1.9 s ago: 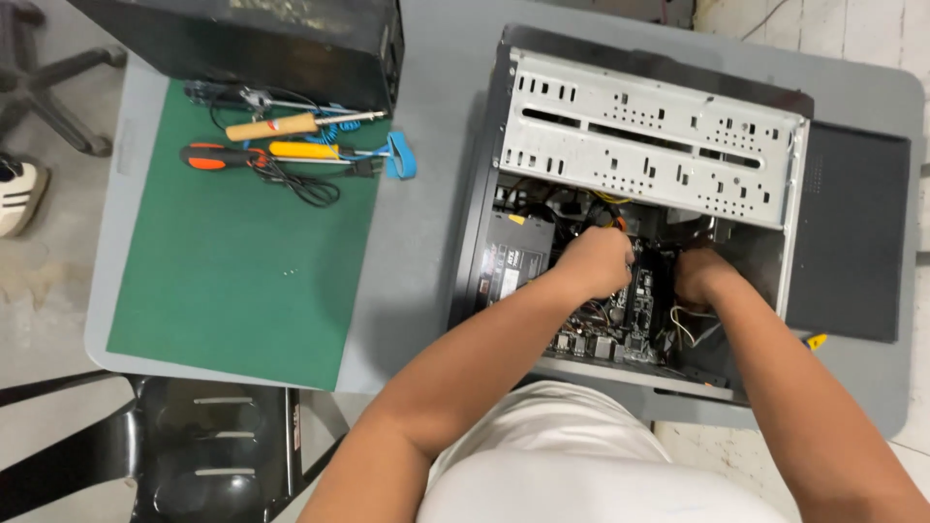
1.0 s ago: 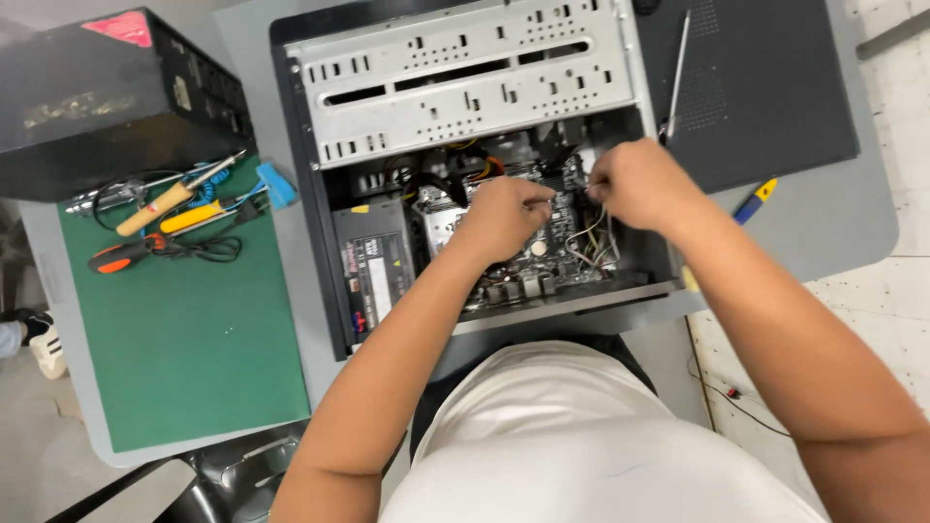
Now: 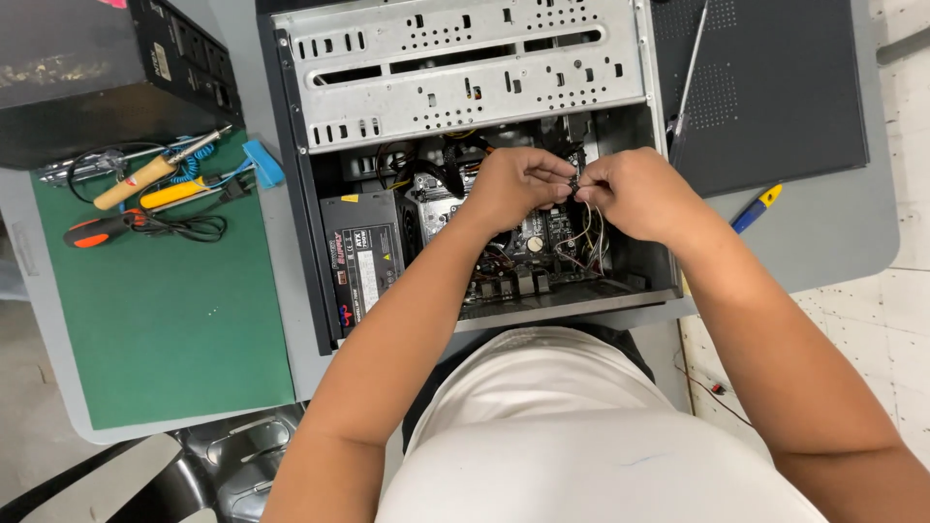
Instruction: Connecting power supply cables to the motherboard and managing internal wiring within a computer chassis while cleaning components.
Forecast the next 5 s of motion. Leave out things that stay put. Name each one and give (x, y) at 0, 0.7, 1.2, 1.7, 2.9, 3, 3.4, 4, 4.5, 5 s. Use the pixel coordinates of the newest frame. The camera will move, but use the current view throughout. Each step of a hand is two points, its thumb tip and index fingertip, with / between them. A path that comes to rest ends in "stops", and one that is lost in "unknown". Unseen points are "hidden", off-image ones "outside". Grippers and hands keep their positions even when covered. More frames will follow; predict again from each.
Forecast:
bundle of thin multicolored connector wires: (587, 230) (589, 231) (595, 242) (592, 239) (588, 231) (579, 232) (577, 229) (600, 204) (596, 203) (591, 200)
left hand: (565, 192)/(568, 172) (571, 177)/(571, 156) (554, 262)/(580, 230) (553, 262)/(581, 231) (563, 223)/(560, 222) (562, 216)/(559, 214) (559, 213)/(563, 211) (567, 223)/(565, 213) (567, 203)/(573, 210) (578, 190)/(573, 199)
right hand: (585, 192)/(582, 197) (584, 178)/(582, 179) (593, 195)/(601, 198) (590, 191)/(599, 195) (600, 189)/(608, 191) (609, 198)/(611, 200) (601, 246)/(608, 246) (612, 262)/(613, 274) (602, 252)/(611, 264) (577, 255)/(588, 256)

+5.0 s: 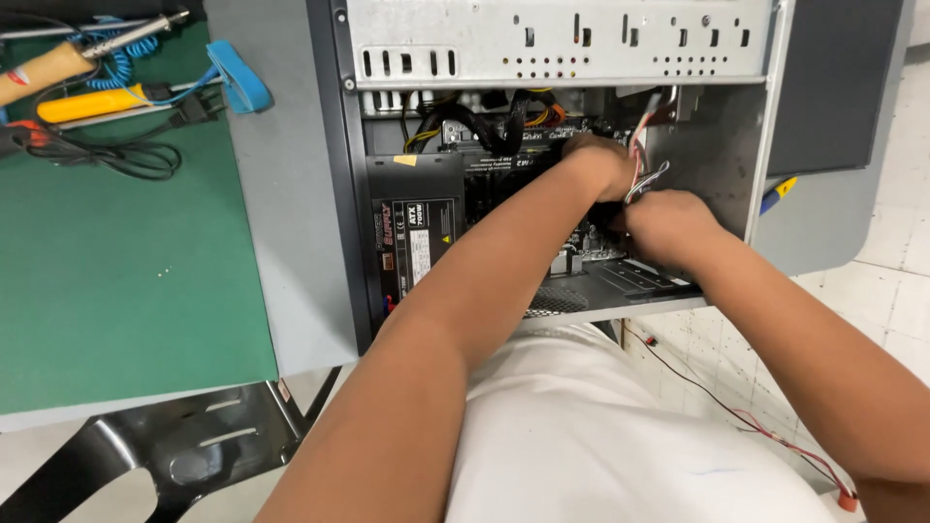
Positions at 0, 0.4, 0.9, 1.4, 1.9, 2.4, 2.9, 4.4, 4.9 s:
left hand: (621, 158)/(606, 165) (625, 181)/(602, 174) (595, 186)/(594, 180) (596, 190)/(594, 177) (599, 192)/(595, 175) (616, 185)/(615, 175) (595, 190)/(605, 171) (588, 187)/(590, 175) (597, 184)/(597, 178)
right hand: (632, 237)/(641, 239) (640, 223)/(646, 235) (670, 206)/(670, 215) (649, 198)/(655, 210) (650, 201)/(653, 213) (636, 197)/(643, 205) (638, 240)/(641, 247) (639, 219)/(639, 229) (637, 219)/(635, 229)

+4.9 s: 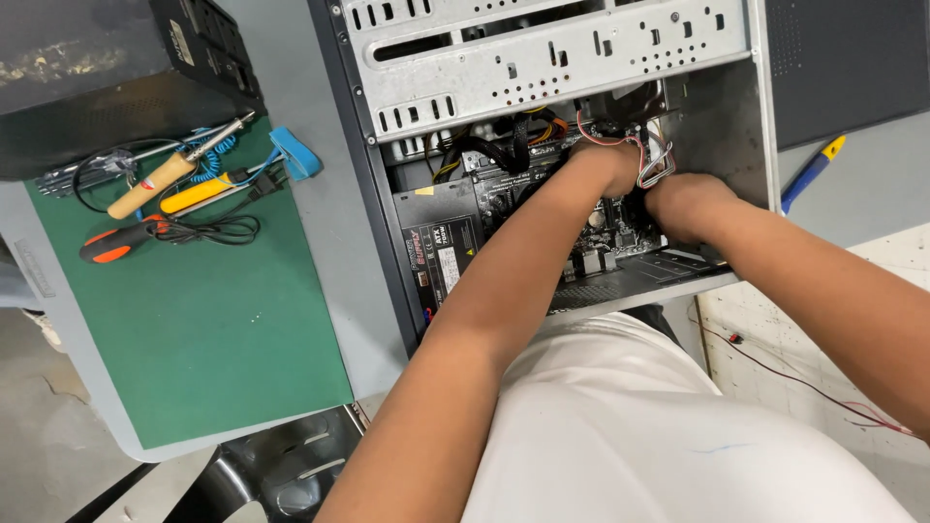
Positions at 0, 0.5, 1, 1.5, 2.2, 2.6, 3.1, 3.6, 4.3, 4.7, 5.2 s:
bundle of thin multicolored connector wires: (652, 160) (649, 163) (655, 160) (643, 163) (669, 192) (658, 200) (661, 207) (651, 208) stops
left hand: (615, 184)/(616, 178) (620, 185)/(612, 176) (618, 175)/(628, 171) (613, 173)/(619, 173) (600, 177)/(647, 175) (622, 184)/(621, 173) (626, 187)/(622, 198) (622, 179)/(621, 184) (629, 174)/(625, 175) stops
right hand: (666, 210)/(666, 220) (655, 216)/(660, 226) (719, 231)/(678, 244) (614, 146)/(621, 133) (706, 141)/(697, 148) (681, 161)/(675, 159) (695, 157)/(693, 170) (679, 167)/(681, 178) (662, 174)/(675, 175) stops

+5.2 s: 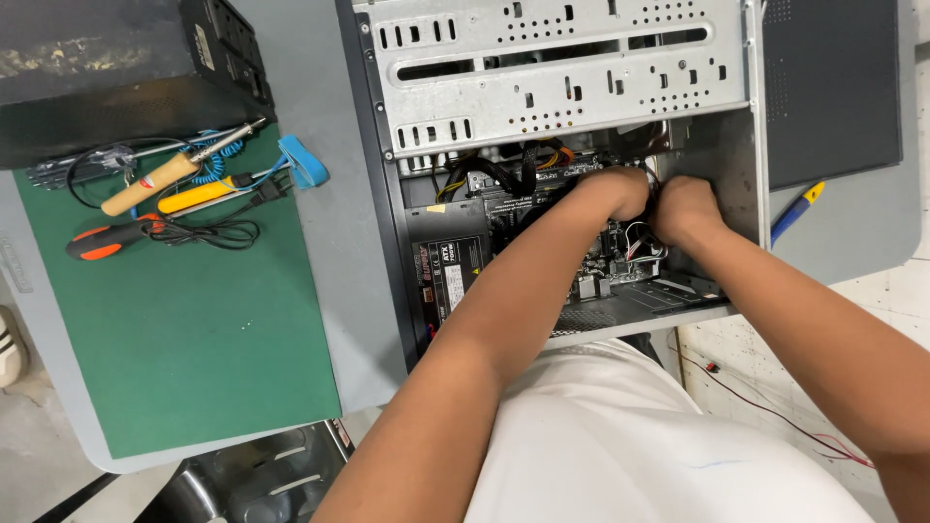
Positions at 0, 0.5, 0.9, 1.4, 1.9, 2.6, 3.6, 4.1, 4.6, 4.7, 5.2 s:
bundle of thin multicolored connector wires: (641, 237) (643, 234) (641, 235) (641, 235) (638, 240) (635, 242) (636, 243) (662, 227) (663, 222) (667, 225) (662, 236)
left hand: (631, 203)/(621, 199) (636, 204)/(624, 197) (635, 208)/(623, 198) (633, 213)/(620, 200) (640, 208)/(624, 203) (624, 209)/(613, 219) (623, 206)/(612, 214) (671, 207)/(650, 216) (638, 217)/(633, 210) (643, 217)/(637, 215) (641, 218)/(639, 203)
right hand: (658, 213)/(671, 212) (655, 214)/(670, 212) (652, 209)/(666, 208) (655, 209)/(668, 208) (649, 200)/(662, 200) (646, 201)/(658, 204) (655, 206)/(662, 209) (829, 232)/(810, 209) (847, 285)/(824, 270) (856, 285)/(833, 272) (855, 272)/(836, 261)

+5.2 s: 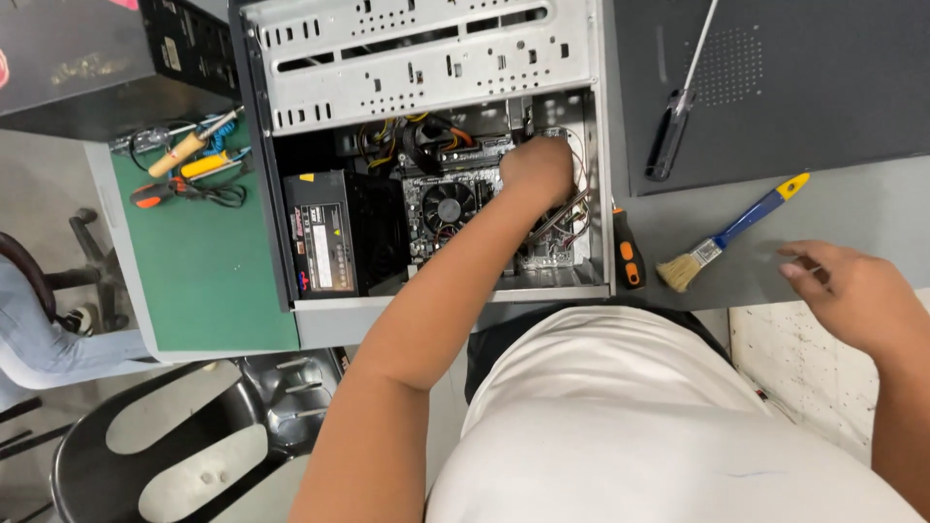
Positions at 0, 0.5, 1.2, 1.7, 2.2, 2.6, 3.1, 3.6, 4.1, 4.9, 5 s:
bundle of thin multicolored connector wires: (571, 211) (576, 219) (575, 212) (579, 215) (581, 218) (581, 218) (582, 223) (583, 223) (585, 221) (592, 225) (592, 225)
left hand: (543, 190)/(553, 176) (568, 189)/(569, 177) (545, 179)/(563, 168) (552, 181)/(573, 167) (558, 191)/(568, 168) (568, 185)/(574, 167) (572, 182)/(584, 166) (569, 183)/(583, 168) (566, 188)/(580, 167) (576, 178)/(588, 166) (575, 178)/(588, 166)
right hand: (789, 267)/(782, 254) (789, 276)/(780, 262) (804, 285)/(793, 270) (805, 288)/(796, 273) (812, 291)/(804, 275) (815, 290)/(808, 277) (815, 285)/(810, 277) (816, 287)/(816, 302) (825, 285)/(825, 305) stops

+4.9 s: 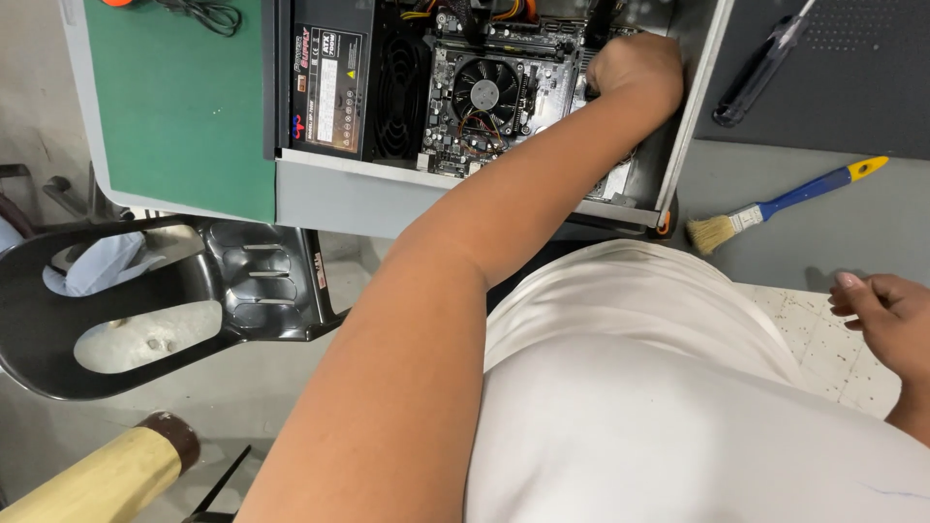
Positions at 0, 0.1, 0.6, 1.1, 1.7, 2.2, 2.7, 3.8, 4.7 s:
bundle of thin multicolored connector wires: (629, 154) (629, 154) (627, 152) (631, 137) (626, 143) (618, 112) (608, 117) (590, 132) (599, 139)
left hand: (631, 92)/(646, 84) (630, 92)/(646, 84) (632, 94)/(645, 83) (627, 77)/(633, 72) (631, 85)/(643, 68) (639, 70)/(597, 70) (608, 95)/(618, 85) (613, 60)/(614, 77) (609, 96)/(623, 87)
right hand: (846, 274)/(835, 299) (847, 273)/(836, 299) (848, 276)/(836, 296) (852, 278)/(837, 297) (862, 279)/(845, 293) (852, 257)/(847, 266) (653, 58)/(637, 75) (626, 83)/(645, 87) (650, 134)/(666, 115)

